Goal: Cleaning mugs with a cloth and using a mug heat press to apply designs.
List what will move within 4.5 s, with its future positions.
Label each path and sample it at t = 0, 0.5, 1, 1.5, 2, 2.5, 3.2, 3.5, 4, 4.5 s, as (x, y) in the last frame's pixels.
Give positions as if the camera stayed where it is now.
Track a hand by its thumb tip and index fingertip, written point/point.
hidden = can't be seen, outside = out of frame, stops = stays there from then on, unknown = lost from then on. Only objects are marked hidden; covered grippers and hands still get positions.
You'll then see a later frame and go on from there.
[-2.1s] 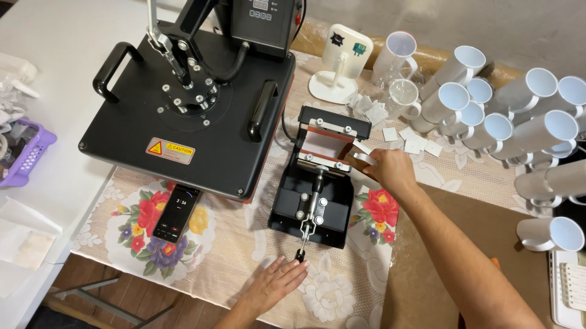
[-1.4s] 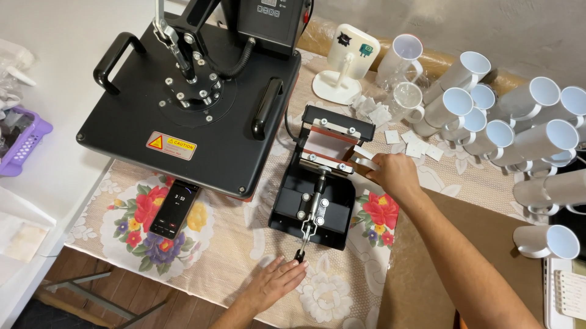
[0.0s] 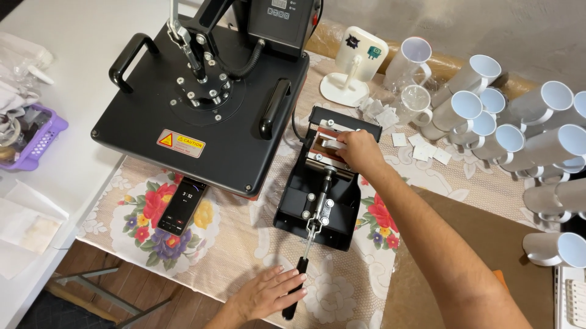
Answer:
black mug press lever: (295, 289) (307, 277) (321, 205) (335, 179) stops
left hand: (290, 288)/(307, 291) (316, 297)/(318, 259) (336, 217)/(326, 212) (348, 167)/(324, 182) (305, 66)/(298, 41) (307, 48)/(288, 24) (310, 47)/(290, 44) (313, 47)/(294, 46) (312, 38)/outside (370, 288)/(351, 249)
right hand: (340, 153)/(341, 147) (343, 139)/(341, 135) (406, 174)/(407, 163) (409, 237)/(410, 229) (405, 248)/(414, 231) stops

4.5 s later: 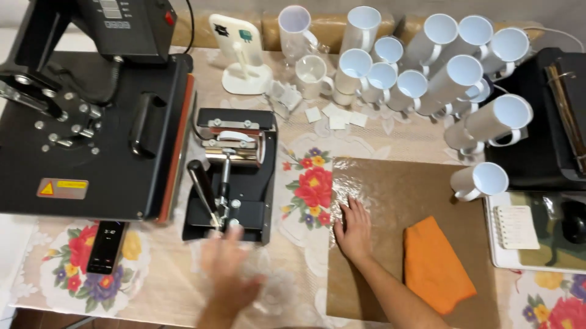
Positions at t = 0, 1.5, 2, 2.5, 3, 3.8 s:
orange cloth: (436, 263) (388, 278) (380, 275) (351, 283) (355, 269) (381, 275)
left hand: (262, 282)/(246, 247) (344, 302)/(320, 243) (334, 282)/(311, 289) (350, 276)/(354, 286) (360, 280)/(362, 260) (393, 298)/(397, 296)
right hand: (338, 221)/(341, 206) (398, 276)/(387, 266) (430, 271)/(422, 259) (374, 318)/(372, 301) (386, 290)/(385, 278) (412, 285)/(395, 266)

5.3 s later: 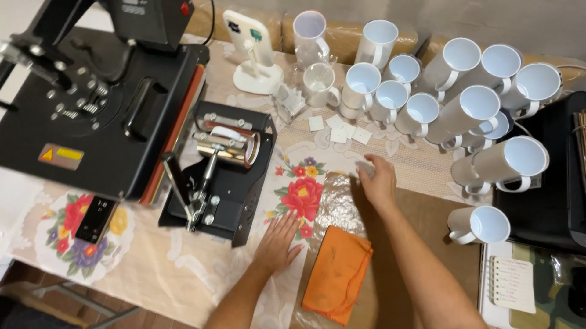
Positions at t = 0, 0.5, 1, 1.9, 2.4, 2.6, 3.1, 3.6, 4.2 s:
small white square piece: (362, 135) hidden hidden (369, 135) (375, 139) stops
right hand: (359, 168)/(364, 157) (338, 143)/(341, 123) (334, 145)/(337, 124) (378, 137)/(382, 126) (386, 138)/(387, 129) (383, 139)/(384, 133) (328, 131)/(339, 114) (329, 131)/(334, 110) (317, 135)/(318, 112)

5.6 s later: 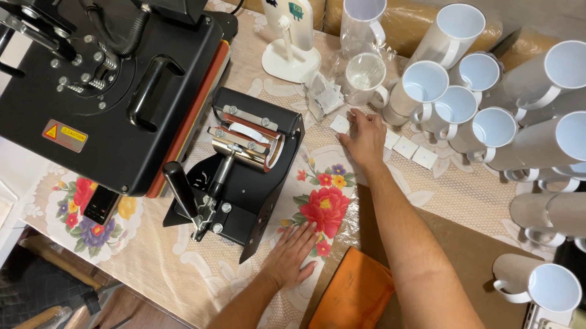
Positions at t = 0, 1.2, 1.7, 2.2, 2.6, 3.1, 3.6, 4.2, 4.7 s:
small white square piece: (341, 124) (351, 118) stops
right hand: (338, 135)/(351, 110) (368, 138)/(384, 116) (376, 140)/(395, 120) (383, 145)/(399, 127) (402, 156)/(418, 135) (410, 160)/(427, 143) (420, 165)/(440, 147) (422, 165)/(444, 150) (371, 267)/(383, 250)

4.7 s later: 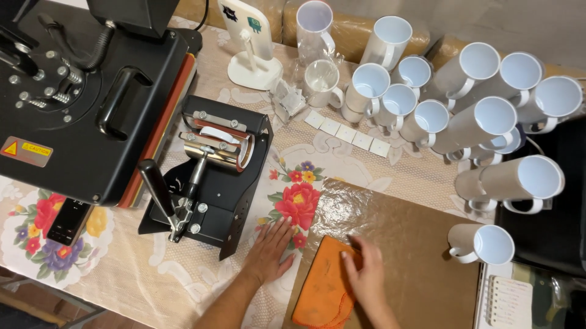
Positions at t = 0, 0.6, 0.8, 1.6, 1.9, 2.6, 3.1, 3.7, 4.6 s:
orange cloth: (326, 282) (319, 302) (313, 300) outside outside outside outside (329, 288) outside
left hand: (294, 254)/(294, 227) (289, 257)/(288, 231) (266, 282)/(271, 260) (180, 307)/(194, 298) (163, 305)/(178, 298) (111, 311)/outside (108, 321)/outside outside/(178, 327) outside
right hand: (344, 252)/(353, 236) (321, 278)/(334, 251) (313, 285)/(326, 263) (283, 230)/(287, 228) (264, 245)/(267, 243) outside outside (332, 262)/(350, 241) outside

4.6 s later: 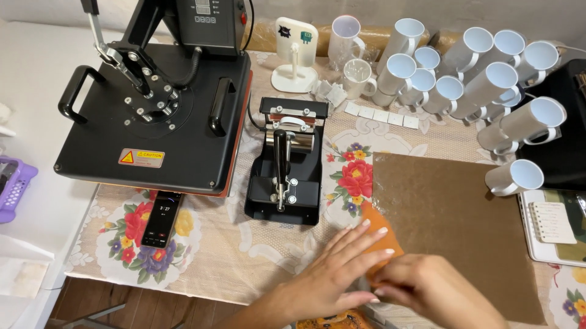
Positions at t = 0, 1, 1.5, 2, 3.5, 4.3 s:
orange cloth: (380, 242) (351, 279) (348, 266) (344, 243) (353, 255) (353, 246)
left hand: (372, 301)/(388, 251) (253, 300)/(265, 289) (325, 228)/(341, 216) (328, 236)/(334, 227) (324, 204)/(328, 208) (346, 222)/(350, 219)
right hand: (378, 290)/(382, 287) (483, 296)/(491, 279) (365, 244)/(368, 231) (348, 276)/(362, 270) (383, 250)/(351, 242) (368, 219)/(341, 192)

